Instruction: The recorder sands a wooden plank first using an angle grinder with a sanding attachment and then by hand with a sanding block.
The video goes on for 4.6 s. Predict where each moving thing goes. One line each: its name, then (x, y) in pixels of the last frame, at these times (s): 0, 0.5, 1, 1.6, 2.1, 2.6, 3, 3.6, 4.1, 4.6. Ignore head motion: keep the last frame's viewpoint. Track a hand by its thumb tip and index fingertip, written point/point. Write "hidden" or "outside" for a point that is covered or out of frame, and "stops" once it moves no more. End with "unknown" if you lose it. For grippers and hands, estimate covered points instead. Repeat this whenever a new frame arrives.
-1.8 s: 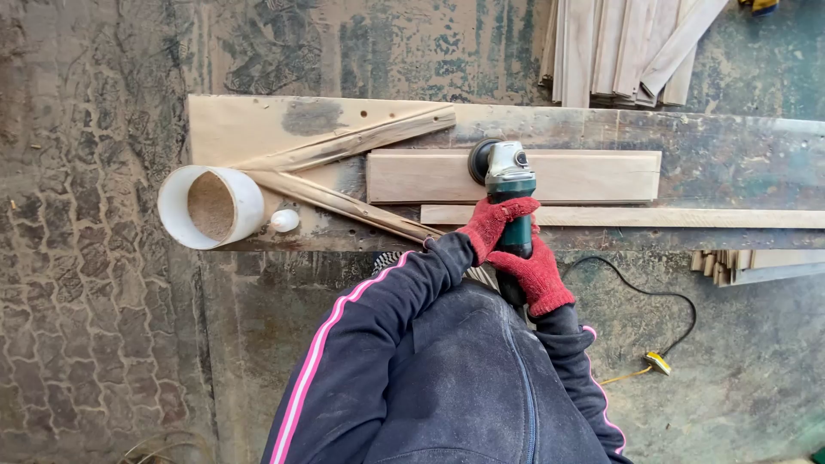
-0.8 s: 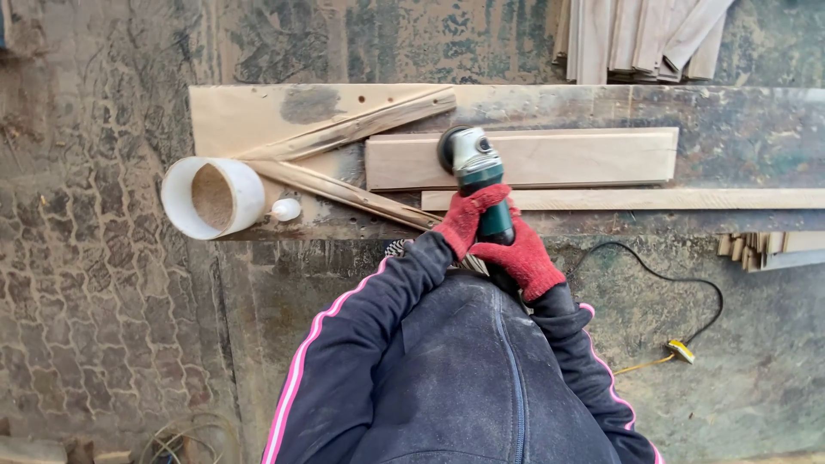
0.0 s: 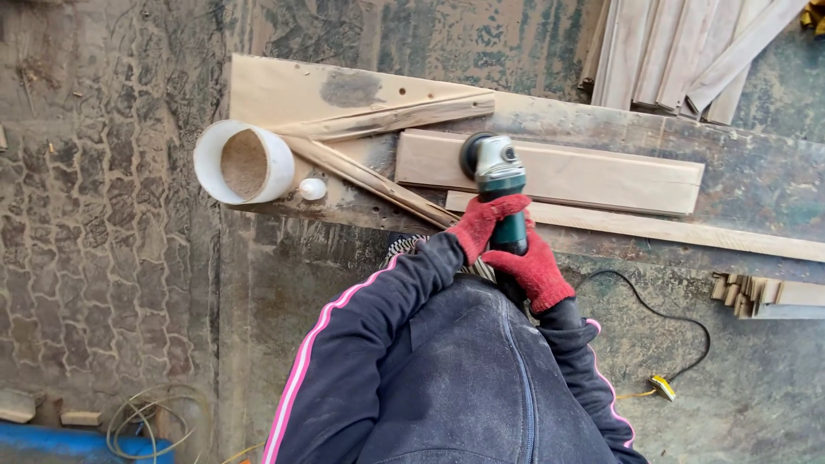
green and silver angle grinder: (501, 196) (535, 203) (458, 197) (446, 199) (448, 192) (508, 191) (455, 193) (490, 193) (492, 195) (489, 199)
left hand: (529, 204)/(520, 199) (556, 211)/(548, 209) (484, 200)/(475, 198) (471, 203)/(467, 201) (473, 196)/(468, 193) (528, 197)/(520, 194) (481, 196)/(475, 192) (515, 199)/(507, 194) (514, 202)/(507, 199) (517, 205)/(508, 200)
right hand: (477, 255)/(501, 245) (498, 260)/(523, 253) (437, 262)/(464, 246) (422, 258)/(452, 243) (423, 250)/(452, 238) (476, 246)/(501, 243) (438, 252)/(466, 239) (463, 253)/(491, 246) (470, 253)/(495, 246) (467, 260)/(494, 248)

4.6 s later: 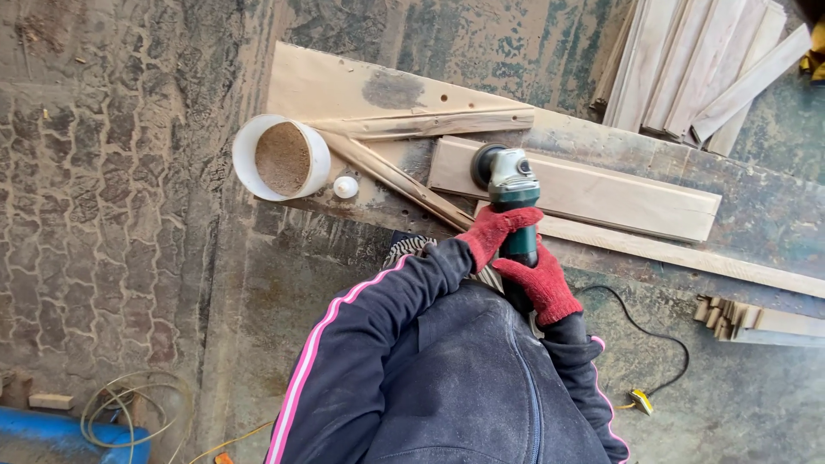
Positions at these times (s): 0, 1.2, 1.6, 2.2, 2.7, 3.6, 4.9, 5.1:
green and silver angle grinder: (514, 208) (491, 208) (497, 207) (518, 199) (498, 198) (494, 199) (485, 196) (502, 196)
left hand: (545, 217)/(532, 210) (524, 207)/(515, 206) (531, 209)/(516, 213) (542, 206)/(532, 202) (525, 202)/(514, 197) (525, 204)/(511, 199) (512, 202)/(501, 199) (529, 204)/(519, 199)
right hand: (486, 263)/(510, 255) (475, 269)/(497, 253) (480, 269)/(503, 254) (491, 258)/(514, 250) (476, 258)/(503, 246) (473, 258)/(497, 245) (465, 259)/(491, 245) (479, 259)/(504, 248)

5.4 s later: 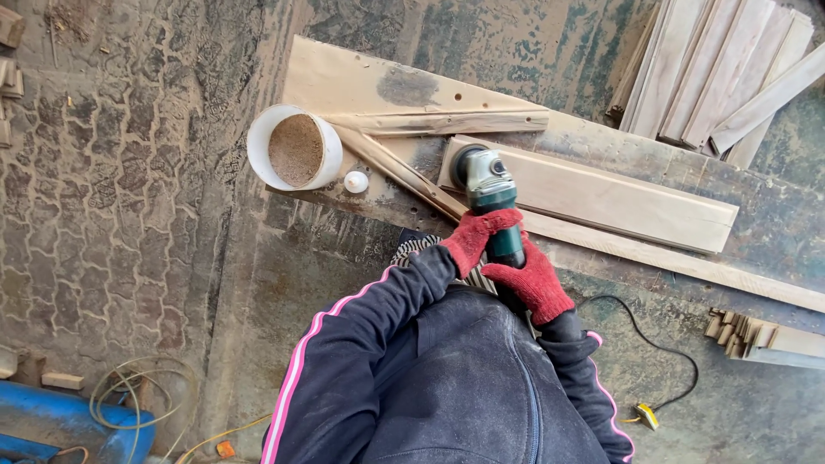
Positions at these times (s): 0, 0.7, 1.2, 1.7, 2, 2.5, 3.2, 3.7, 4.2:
green and silver angle grinder: (495, 208) (489, 213) (500, 220) (500, 213) (491, 215) (559, 217) (480, 206) (585, 222) (531, 206)
left hand: (525, 220)/(515, 209) (521, 223)/(511, 213) (531, 231)/(518, 221) (532, 222)/(521, 214) (524, 227)/(513, 217) (582, 227)/(568, 221) (521, 212)/(503, 205) (607, 237)/(594, 225) (555, 219)/(544, 208)
right hand: (476, 266)/(501, 252) (476, 275)/(501, 257) (479, 283)/(503, 268) (475, 275)/(504, 263) (472, 279)/(501, 266) (514, 267)/(541, 269) (467, 267)/(493, 251) (535, 268)/(558, 273) (499, 260)/(522, 255)

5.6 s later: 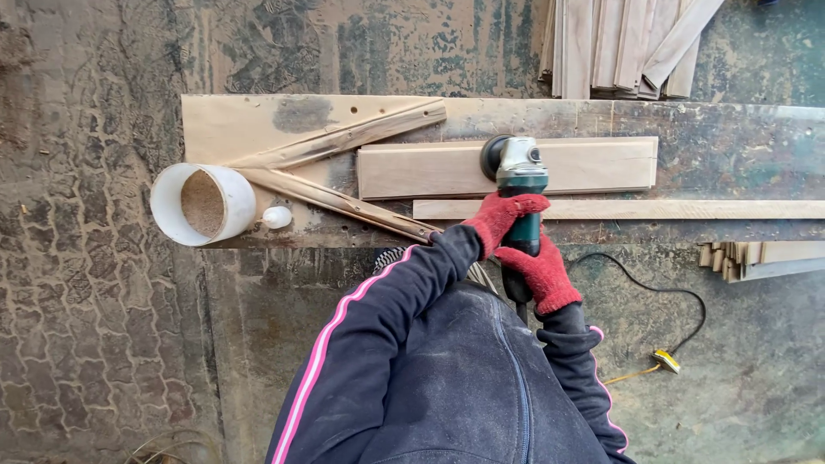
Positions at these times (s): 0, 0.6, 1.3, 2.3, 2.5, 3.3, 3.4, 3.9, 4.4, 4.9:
green and silver angle grinder: (521, 195) (497, 201) (491, 200) (422, 209) (433, 199) (440, 205) (436, 205) (429, 204) (438, 199) (480, 193)
left hand: (544, 205)/(532, 197) (524, 211)/(512, 203) (515, 211)/(504, 200) (450, 217)/(451, 208) (459, 197)/(449, 198) (468, 209)/(458, 202) (464, 208)/(454, 202) (459, 201)/(450, 204) (453, 211)/(457, 187) (501, 201)/(494, 196)
right hand: (491, 252)/(513, 246) (474, 263)/(497, 251) (467, 262)/(491, 250) (424, 274)/(446, 248) (431, 264)/(453, 241) (435, 272)/(457, 250) (430, 269)/(454, 248) (424, 265)/(449, 244) (427, 263)/(453, 245) (449, 255)/(476, 245)

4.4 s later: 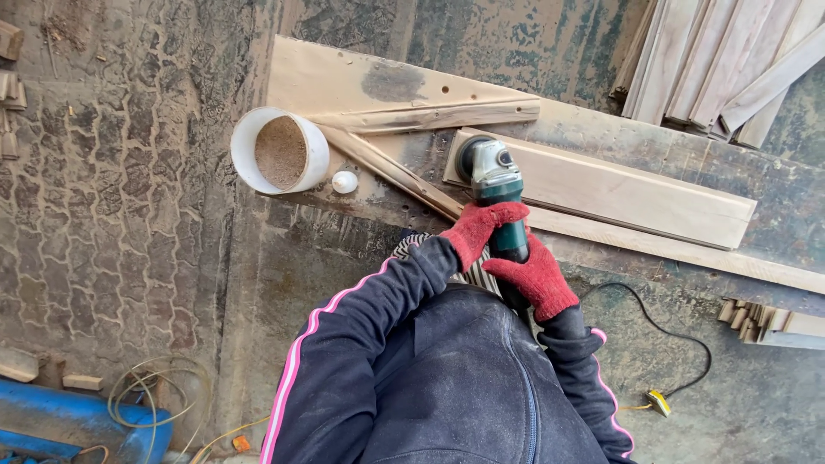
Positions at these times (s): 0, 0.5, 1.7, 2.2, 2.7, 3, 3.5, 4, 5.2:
green and silver angle grinder: (500, 201) (543, 201) (573, 218) (585, 222) (640, 229) (595, 230) (627, 239) (634, 238) (620, 250)
left hand: (520, 219)/(525, 193) (566, 213)/(555, 205) (584, 226)/(576, 230) (500, 153)/(506, 139) (501, 159)/(511, 144) (501, 157)/(511, 141) (497, 156)/(506, 139) (496, 156)/(506, 138) (487, 156)/(499, 137)
right hand: (476, 263)/(502, 249) (499, 260)/(526, 252) (531, 239)/(563, 219) (549, 252)/(581, 237) (595, 238)/(621, 237) (558, 249)/(591, 234) (579, 247)/(613, 241) (588, 240)/(620, 237) (580, 258)/(614, 251)

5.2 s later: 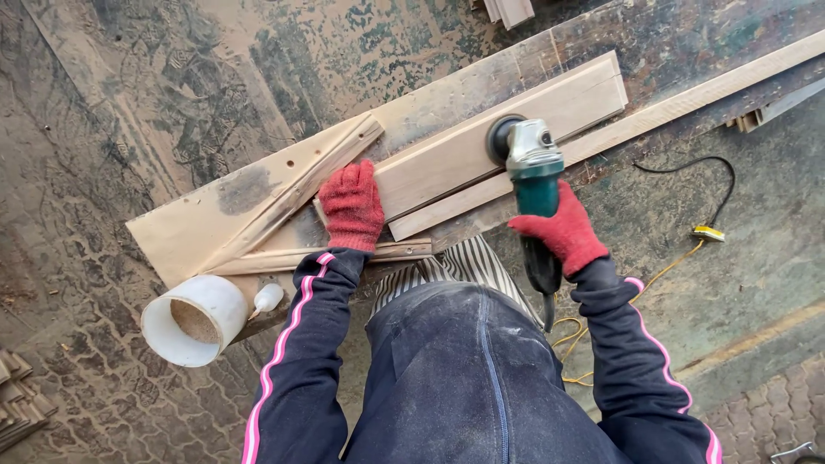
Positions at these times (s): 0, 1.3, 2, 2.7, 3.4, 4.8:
green and silver angle grinder: (535, 186) (539, 152) (529, 161) (499, 174) (470, 217) (460, 242)
left hand: (374, 182)/(370, 162) (372, 182)/(369, 163) (372, 182)/(367, 162) (358, 178)/(352, 158) (364, 185)/(350, 156) (370, 185)/(363, 157)
right hand: (503, 220)/(534, 185) (505, 188)/(540, 150) (495, 202)/(523, 161) (470, 219)/(496, 171) (452, 262)/(478, 207) (450, 285)/(470, 225)

